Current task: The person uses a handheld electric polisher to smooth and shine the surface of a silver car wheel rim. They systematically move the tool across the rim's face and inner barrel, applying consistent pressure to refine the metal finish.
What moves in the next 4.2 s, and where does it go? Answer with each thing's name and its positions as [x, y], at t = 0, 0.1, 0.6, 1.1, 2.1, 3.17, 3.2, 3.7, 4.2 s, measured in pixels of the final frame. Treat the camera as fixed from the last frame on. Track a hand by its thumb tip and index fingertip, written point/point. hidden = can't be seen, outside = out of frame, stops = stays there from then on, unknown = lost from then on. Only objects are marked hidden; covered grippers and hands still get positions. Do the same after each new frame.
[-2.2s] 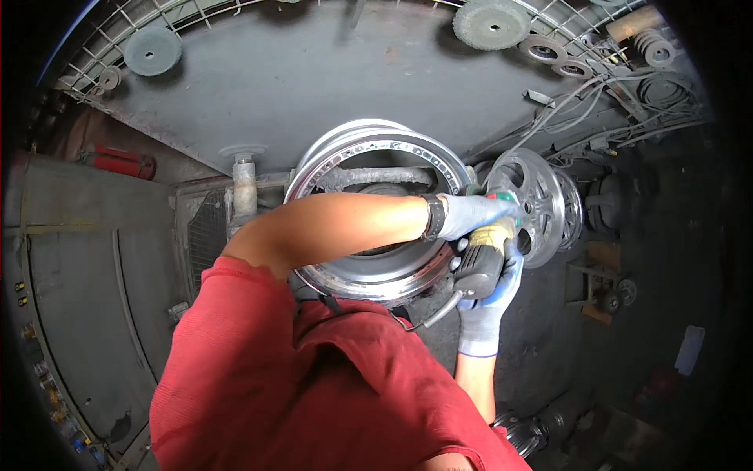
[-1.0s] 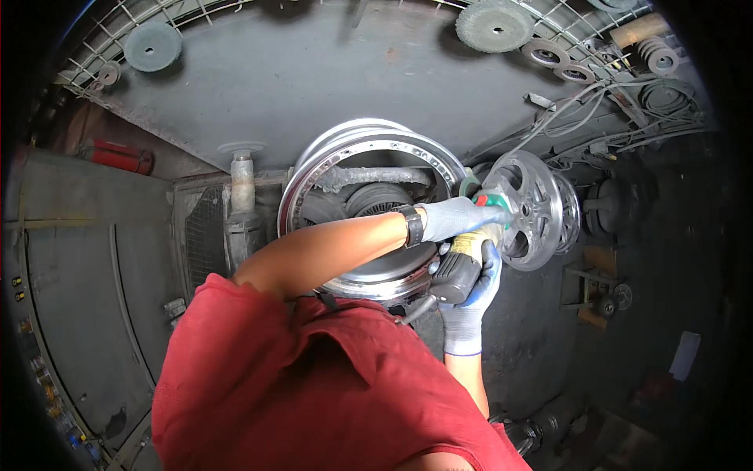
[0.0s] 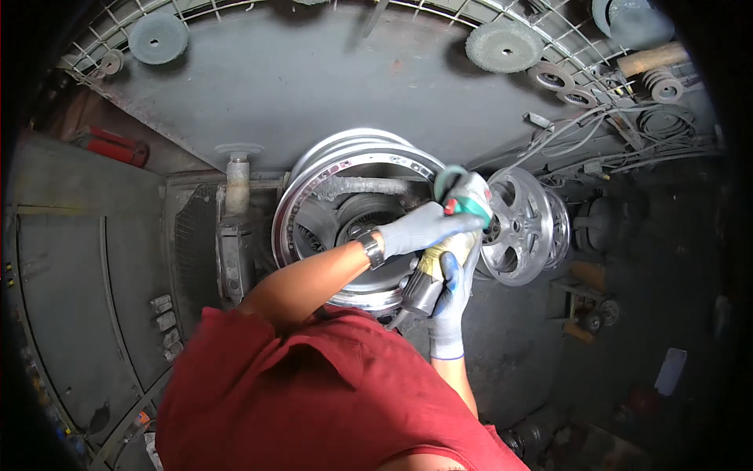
green and yellow electric polisher: [451, 238] [450, 241] [339, 221] [438, 231] [407, 209] [457, 226] [449, 221] [373, 211] [440, 236]
left hand: [473, 223]/[467, 228] [476, 231]/[468, 231] [337, 227]/[357, 215] [459, 220]/[460, 220] [406, 173]/[425, 181] [483, 202]/[481, 219] [466, 192]/[467, 208] [352, 192]/[378, 194] [459, 223]/[457, 227]
right hand: [445, 257]/[460, 228] [443, 256]/[457, 231] [360, 273]/[365, 206] [428, 254]/[451, 223] [407, 230]/[417, 187] [475, 252]/[474, 221] [461, 248]/[465, 212] [383, 264]/[401, 201] [424, 258]/[445, 232]

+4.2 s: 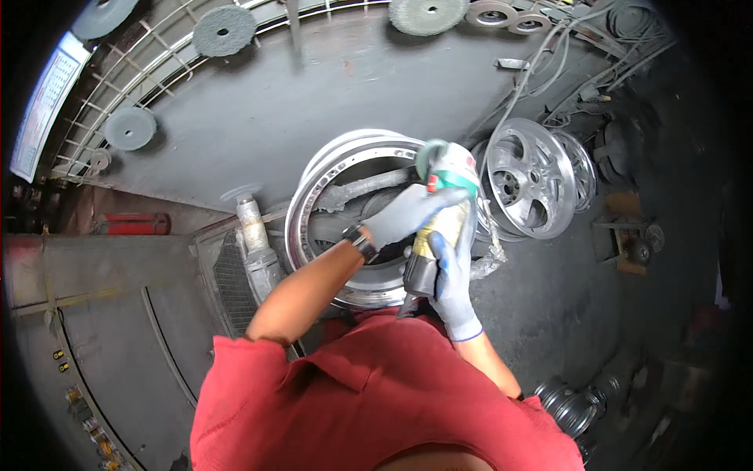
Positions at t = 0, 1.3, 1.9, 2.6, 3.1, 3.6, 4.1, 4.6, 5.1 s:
green and yellow electric polisher: [442, 212] [344, 222] [441, 213] [461, 228] [521, 255] [461, 239] [331, 257] [438, 210] [349, 224]
left hand: [455, 193]/[459, 198] [347, 225]/[351, 206] [450, 213]/[451, 211] [472, 230]/[473, 230] [317, 178]/[300, 162] [305, 228]/[297, 236] [337, 273]/[345, 249] [450, 215]/[457, 204] [362, 226]/[370, 205]
right hand: [430, 239]/[448, 206] [369, 260]/[373, 198] [417, 239]/[453, 208] [442, 249]/[470, 229] [496, 287]/[512, 253] [445, 279]/[464, 231] [346, 288]/[337, 225] [427, 231]/[446, 199] [365, 254]/[373, 189]

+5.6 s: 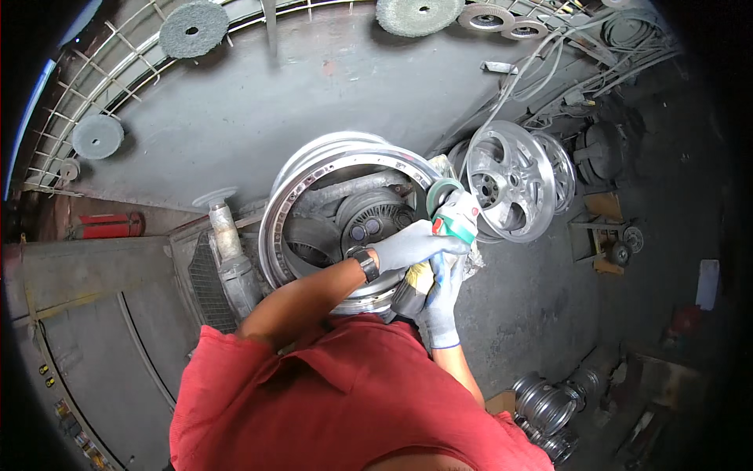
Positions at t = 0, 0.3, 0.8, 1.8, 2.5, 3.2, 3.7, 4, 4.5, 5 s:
green and yellow electric polisher: [442, 241] [370, 215] [445, 241] [456, 239] [312, 229] [411, 201] [357, 220] [433, 220] [327, 237] [394, 208]
left hand: [457, 245]/[462, 241] [383, 226]/[390, 208] [462, 240]/[467, 239] [476, 222]/[473, 231] [272, 206]/[294, 169] [406, 163]/[422, 172] [332, 208]/[359, 198] [449, 195]/[449, 207] [327, 236]/[348, 220] [393, 204]/[404, 194]
right hand: [432, 255]/[452, 230] [371, 252]/[394, 193] [439, 251]/[456, 227] [465, 240]/[459, 222] [319, 247]/[324, 181] [412, 222]/[409, 187] [363, 263]/[370, 196] [426, 237]/[443, 205] [350, 277]/[346, 211] [382, 251]/[406, 198]

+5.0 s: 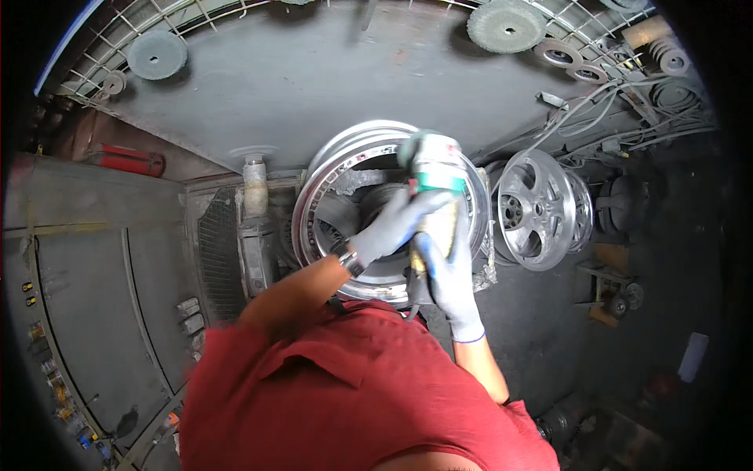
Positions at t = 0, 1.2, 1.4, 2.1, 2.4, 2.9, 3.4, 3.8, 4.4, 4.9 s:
green and yellow electric polisher: [437, 203] [371, 208] [414, 204] [408, 198] [463, 239] [505, 291] [494, 270] [405, 228] [386, 208] [412, 210]
left hand: [437, 198]/[446, 193] [381, 222]/[386, 203] [420, 217]/[423, 200] [413, 214]/[418, 193] [461, 253]/[466, 242] [374, 171]/[367, 153] [317, 189]/[304, 195] [317, 262]/[312, 255] [392, 219]/[399, 200] [420, 224]/[428, 206]
right hand: [419, 241]/[450, 196] [382, 250]/[408, 193] [407, 244]/[441, 201] [398, 240]/[439, 196] [438, 259]/[463, 245] [486, 307]/[497, 288] [480, 294]/[485, 265] [392, 265]/[421, 200] [381, 244]/[410, 183] [400, 244]/[424, 199]

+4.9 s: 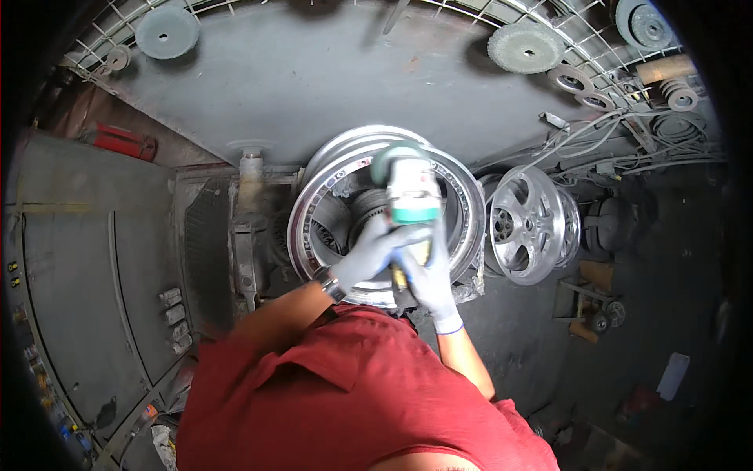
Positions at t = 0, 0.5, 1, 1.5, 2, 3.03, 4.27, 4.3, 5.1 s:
green and yellow electric polisher: [412, 219] [443, 222] [372, 221] [457, 242] [446, 236] [428, 219] [473, 223] [481, 230] [319, 223]
left hand: [420, 234]/[428, 217] [450, 234]/[459, 219] [388, 235]/[391, 211] [466, 254]/[474, 243] [452, 252]/[459, 239] [424, 195]/[438, 194] [471, 178]/[481, 189] [492, 191]/[495, 203] [291, 180]/[326, 165]
right hand: [398, 253]/[424, 209] [422, 250]/[456, 212] [378, 257]/[406, 196] [433, 259]/[460, 239] [424, 260]/[456, 232] [423, 245]/[456, 195] [481, 233]/[479, 194] [496, 242]/[486, 208] [329, 234]/[335, 181]

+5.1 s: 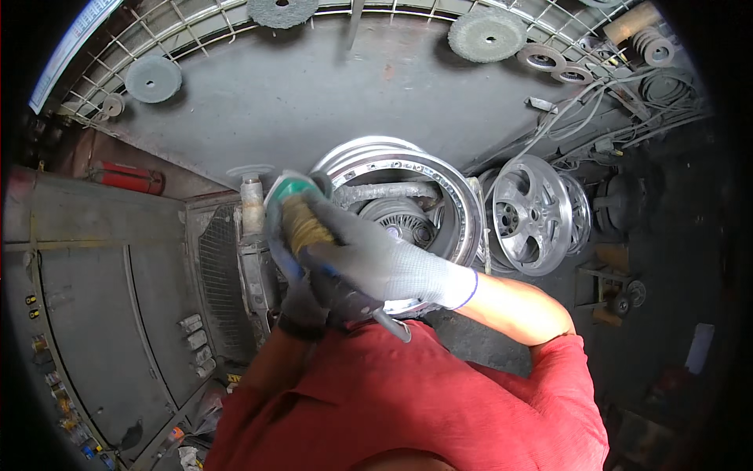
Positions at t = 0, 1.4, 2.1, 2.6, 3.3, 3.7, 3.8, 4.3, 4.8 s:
green and yellow electric polisher: [309, 235] [420, 216] [352, 230] [456, 237] [369, 217] [457, 250] [448, 237] [408, 211] [424, 220]
left hand: [279, 199]/[312, 181] [410, 176]/[429, 184] [334, 216]/[359, 209] [471, 218]/[472, 230] [359, 218]/[370, 205] [468, 246]/[464, 247] [454, 237]/[452, 235] [412, 226]/[413, 216] [426, 235]/[430, 224]
right hand: [315, 244]/[320, 196] [431, 248]/[443, 195] [373, 277]/[375, 215] [453, 265]/[472, 231] [378, 264]/[399, 209] [434, 262]/[459, 243] [421, 257]/[447, 235] [404, 251]/[439, 213] [407, 251]/[436, 223]

